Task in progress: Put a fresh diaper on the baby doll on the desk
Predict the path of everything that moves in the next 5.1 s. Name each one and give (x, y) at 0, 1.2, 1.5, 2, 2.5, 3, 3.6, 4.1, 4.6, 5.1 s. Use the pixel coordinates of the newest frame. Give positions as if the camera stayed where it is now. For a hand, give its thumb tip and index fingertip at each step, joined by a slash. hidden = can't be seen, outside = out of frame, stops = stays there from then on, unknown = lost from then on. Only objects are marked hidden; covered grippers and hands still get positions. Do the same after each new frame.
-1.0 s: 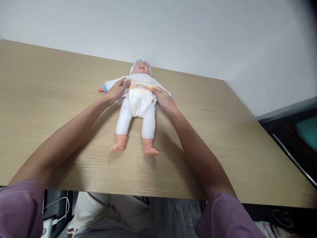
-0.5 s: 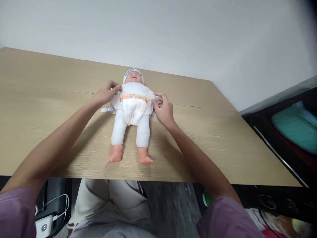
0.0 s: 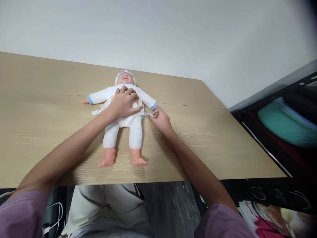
left hand: (143, 108)/(140, 101) (134, 104)/(133, 92) (107, 105)/(107, 100) (104, 107)/(95, 111) (116, 90)/(114, 101) (116, 96)/(113, 94) (121, 128)/(117, 129) (123, 123)/(115, 126) (122, 124)/(114, 125) (122, 124)/(110, 114)
right hand: (148, 114)/(153, 115) (137, 113)/(132, 99) (136, 110)/(131, 99) (112, 100)/(112, 87) (111, 102)/(112, 87) (123, 98)/(114, 88) (127, 138)/(127, 140) (127, 127)/(127, 126) (126, 127)/(128, 123) (130, 124)/(137, 121)

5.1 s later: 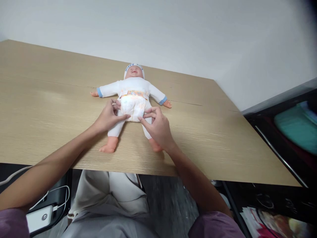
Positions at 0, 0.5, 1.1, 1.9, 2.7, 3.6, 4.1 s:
baby doll in white outfit: (133, 99) (133, 99) (133, 99) (135, 101) outside outside outside
white diaper with orange waistband: (133, 106) (133, 106) (133, 107) (135, 108) outside outside outside
left hand: (130, 116)/(119, 106) (129, 109)/(127, 110) (126, 110)/(123, 112) (120, 93)/(115, 84) outside/(89, 232) outside/(138, 234) outside
right hand: (139, 117)/(145, 114) (136, 117)/(139, 119) (140, 119)/(141, 117) (152, 99)/(155, 95) (162, 203)/(152, 182) (141, 210)/(142, 212) (136, 216)/(131, 204)

